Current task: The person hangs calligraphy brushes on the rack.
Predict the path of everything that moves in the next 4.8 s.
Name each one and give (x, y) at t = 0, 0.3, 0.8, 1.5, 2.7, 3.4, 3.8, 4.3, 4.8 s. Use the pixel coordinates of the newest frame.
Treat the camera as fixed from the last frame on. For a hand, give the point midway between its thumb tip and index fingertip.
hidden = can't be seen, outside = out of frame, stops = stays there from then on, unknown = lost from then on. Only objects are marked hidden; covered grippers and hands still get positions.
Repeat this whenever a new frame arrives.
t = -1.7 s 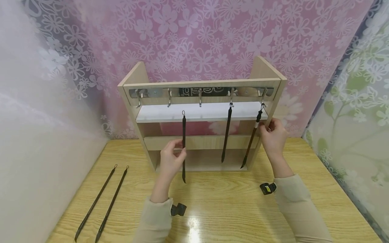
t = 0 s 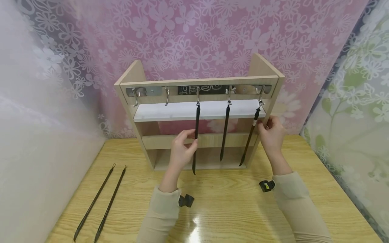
left hand: (201, 136) (201, 135) (201, 134) (202, 131) (201, 137) (175, 152) (157, 162) (136, 170) (120, 177)

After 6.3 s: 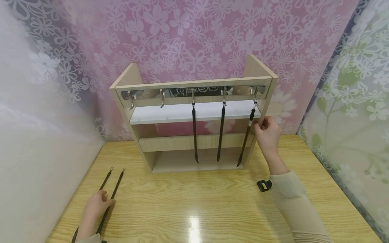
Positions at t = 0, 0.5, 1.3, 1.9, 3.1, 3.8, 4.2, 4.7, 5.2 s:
dark calligraphy brush: (109, 206) (108, 206) (108, 206) (108, 204) (118, 175) (130, 166) (139, 158) (151, 151) (158, 145)
left hand: (115, 196) (116, 199) (115, 199) (114, 198) (124, 174) (136, 166) (145, 160) (157, 152) (164, 149)

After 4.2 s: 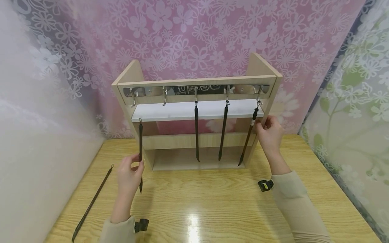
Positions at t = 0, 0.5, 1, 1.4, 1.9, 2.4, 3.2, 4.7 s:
dark calligraphy brush: (141, 157) (153, 149) (160, 144) (161, 143) (161, 144) (161, 144) (165, 139) (171, 135)
left hand: (146, 158) (158, 151) (165, 147) (166, 145) (166, 145) (166, 146) (170, 142) (176, 139)

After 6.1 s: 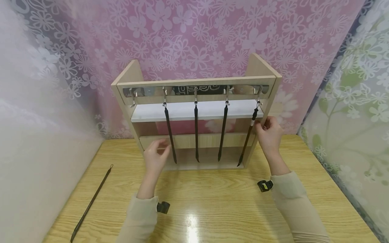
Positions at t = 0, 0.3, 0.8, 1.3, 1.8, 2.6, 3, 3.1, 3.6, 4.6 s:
left hand: (173, 143) (164, 149) (139, 160) (118, 171) (105, 177) (101, 188) (101, 192) (101, 194) (101, 197) (103, 198)

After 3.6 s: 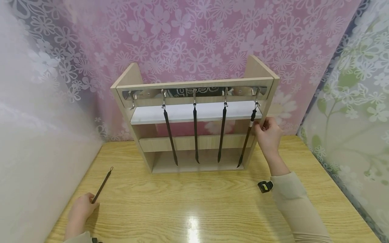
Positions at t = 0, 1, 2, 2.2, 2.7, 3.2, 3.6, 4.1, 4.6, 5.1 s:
dark calligraphy brush: (92, 204) (95, 203) (116, 176) (119, 170) (127, 155) (134, 148) (135, 147) (137, 146) (141, 143) (144, 140)
left hand: (101, 199) (102, 200) (120, 177) (124, 172) (132, 161) (139, 154) (141, 153) (144, 152) (148, 148) (151, 145)

